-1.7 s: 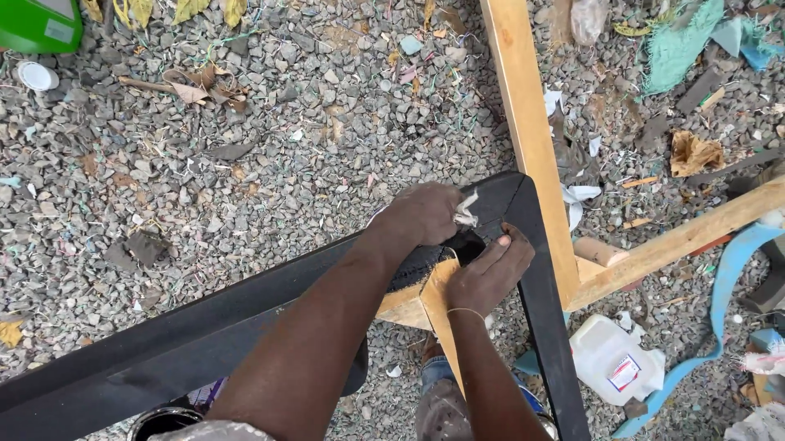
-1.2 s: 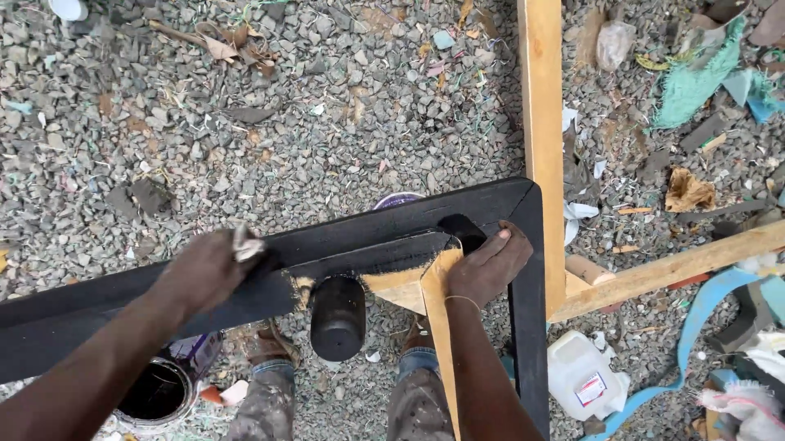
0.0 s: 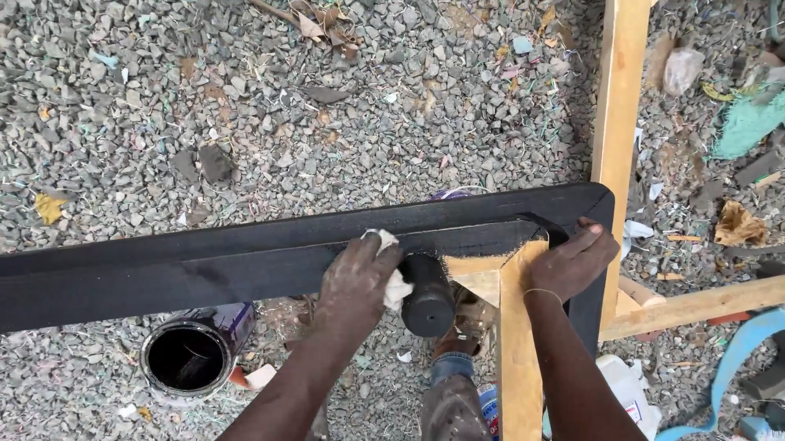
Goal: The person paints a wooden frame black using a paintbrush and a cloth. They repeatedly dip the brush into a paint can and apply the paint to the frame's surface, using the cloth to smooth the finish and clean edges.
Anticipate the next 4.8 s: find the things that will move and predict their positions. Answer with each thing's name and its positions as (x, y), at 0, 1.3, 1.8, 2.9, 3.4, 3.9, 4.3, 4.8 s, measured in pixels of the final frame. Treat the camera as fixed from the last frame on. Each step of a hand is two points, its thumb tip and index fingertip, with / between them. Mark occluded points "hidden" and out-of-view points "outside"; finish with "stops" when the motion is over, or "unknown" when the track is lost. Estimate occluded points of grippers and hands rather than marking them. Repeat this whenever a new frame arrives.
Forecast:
white cloth with black paint pad: (391, 272) (400, 274) (72, 395) (253, 372) (499, 283) (537, 256) (556, 262) (564, 293)
left hand: (357, 299)/(386, 270) (383, 293)/(388, 258) (73, 383)/(75, 389) (224, 362)/(248, 367) (479, 272)/(497, 280) (512, 245)/(529, 259) (538, 257)/(553, 255) (541, 284)/(558, 274)
right hand: (600, 233)/(580, 228) (549, 261)/(566, 254) (438, 341)/(469, 324) (489, 344)/(501, 339) (566, 301)/(581, 293) (563, 301)/(565, 292) (571, 299)/(569, 292) (573, 302)/(577, 293)

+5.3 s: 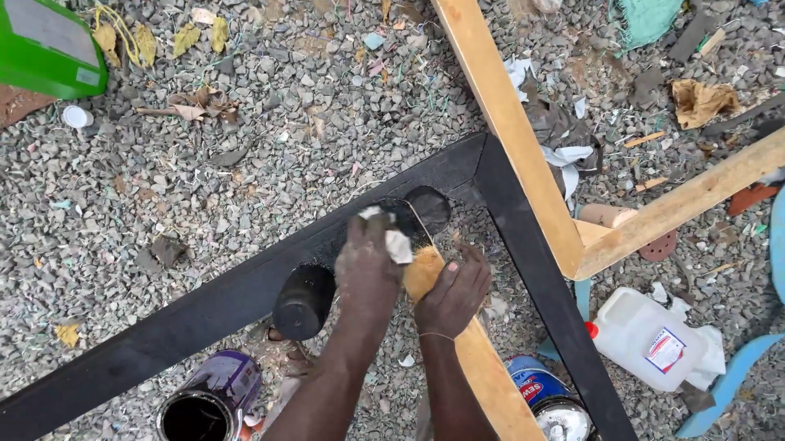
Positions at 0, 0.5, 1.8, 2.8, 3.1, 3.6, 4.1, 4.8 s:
white cloth with black paint pad: (391, 233) (447, 294) (376, 328) (418, 312) (401, 331) outside (212, 408) (355, 358)
left hand: (381, 270)/(387, 240) (424, 321)/(436, 271) (403, 339)/(378, 310) (409, 320)/(414, 308) (382, 341)/(393, 335) outside (215, 401)/(223, 421) (336, 354)/(347, 333)
right hand: (457, 265)/(458, 249) (478, 271)/(478, 247) (450, 264)/(449, 249) (447, 269)/(452, 258) (445, 266)/(456, 252) (257, 418)/(275, 396) (267, 419)/(294, 399) (424, 338)/(427, 311)

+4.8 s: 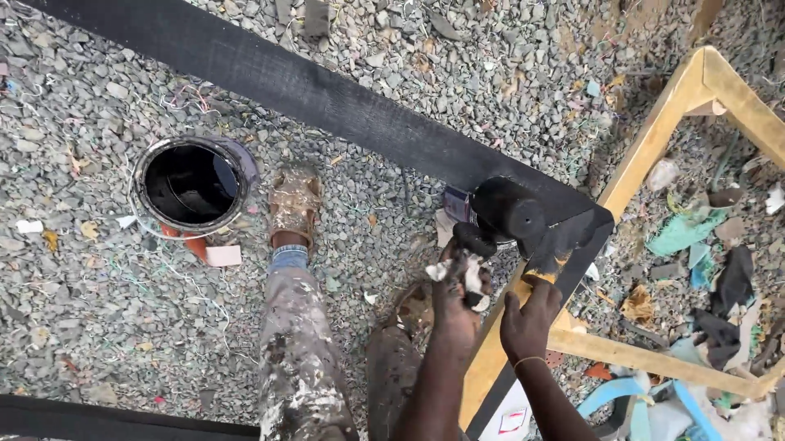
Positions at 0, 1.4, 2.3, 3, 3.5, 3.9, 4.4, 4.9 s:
white cloth with black paint pad: (465, 266) (383, 178) (144, 75) (171, 44) (384, 147) outside (167, 161) (203, 175)
left hand: (467, 252)/(460, 242) (372, 173)/(380, 176) (155, 73)/(160, 70) (172, 68)/(155, 22) (332, 144)/(363, 104) outside (178, 145)/(197, 178) (215, 179)/(205, 183)
right hand: (511, 295)/(524, 280) (494, 299)/(515, 271) (490, 273)/(504, 272) (477, 268)/(510, 272) (365, 208)/(378, 202) (255, 150)/(244, 157) (284, 246)/(279, 245) (310, 278)/(309, 280)

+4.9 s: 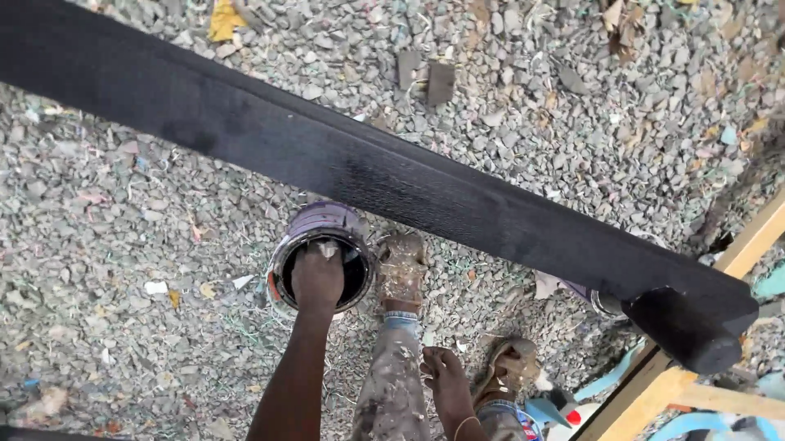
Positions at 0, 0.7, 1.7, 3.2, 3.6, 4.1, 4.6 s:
white cloth with black paint pad: (325, 250) (554, 385) outside (771, 311) (634, 408) (610, 432) outside
left hand: (338, 256)/(326, 256) (568, 389)/(533, 382) (609, 438)/(638, 430) (744, 320)/(773, 311) (607, 403)/(649, 402) (584, 430)/(625, 414) outside
right hand: (429, 354)/(425, 354) (626, 433)/(629, 421) outside/(585, 428) outside/(585, 428) outside/(583, 423) outside/(597, 438) outside/(608, 429)

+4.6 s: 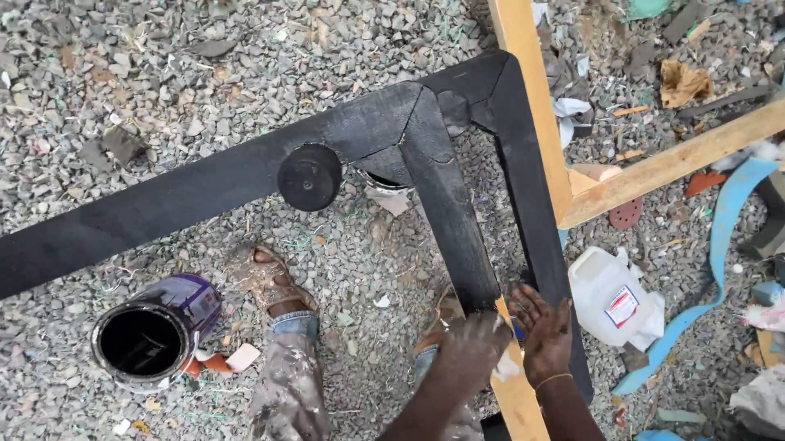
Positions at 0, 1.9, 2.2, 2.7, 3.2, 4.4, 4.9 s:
white cloth with black paint pad: (504, 353) (382, 241) (396, 197) (333, 266) (317, 237) (263, 267) (260, 146)
left hand: (482, 338)/(494, 323) (373, 216)/(354, 232) (340, 214)/(325, 209) (305, 267)/(309, 247) (297, 245)/(320, 246) (247, 284)/(261, 259) (277, 148)/(274, 168)
right hand: (570, 300)/(523, 288) (517, 300)/(516, 290) (517, 307)/(515, 291) (524, 296)/(522, 285) (440, 321)/(450, 311) (347, 220)/(370, 212) (309, 185)/(358, 187)

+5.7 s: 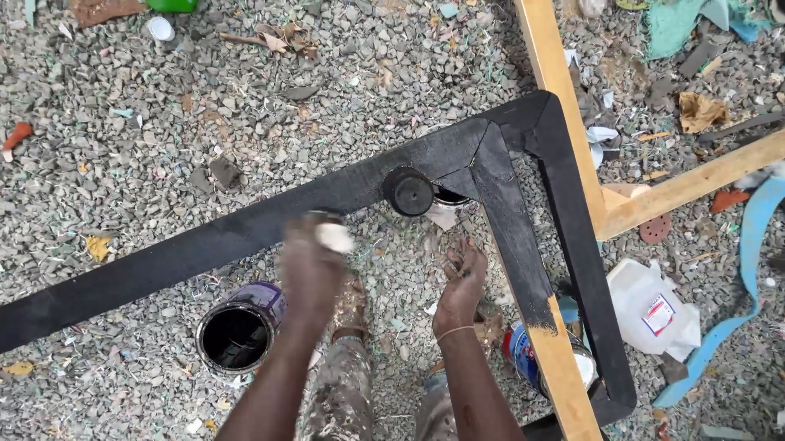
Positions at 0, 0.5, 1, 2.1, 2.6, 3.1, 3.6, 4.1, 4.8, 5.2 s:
white cloth with black paint pad: (331, 234) (235, 362) (242, 338) (528, 272) (580, 389) (564, 253) (516, 174) (487, 90) (507, 112) (560, 211)
left hand: (325, 259)/(334, 232) (233, 369)/(223, 352) (238, 330)/(249, 340) (517, 280)/(539, 270) (561, 387)/(584, 378) (553, 256)/(536, 257) (526, 204)/(514, 201) (487, 87)/(470, 89) (530, 147)/(513, 139) (538, 206)/(532, 204)
right hand: (471, 257)/(462, 251) (323, 310)/(321, 323) (324, 343)/(326, 349) (603, 428)/(608, 428) outside (623, 422)/(603, 412) (603, 369)/(587, 373) (547, 206)/(518, 225) (591, 211)/(543, 220) (588, 210)/(549, 216)

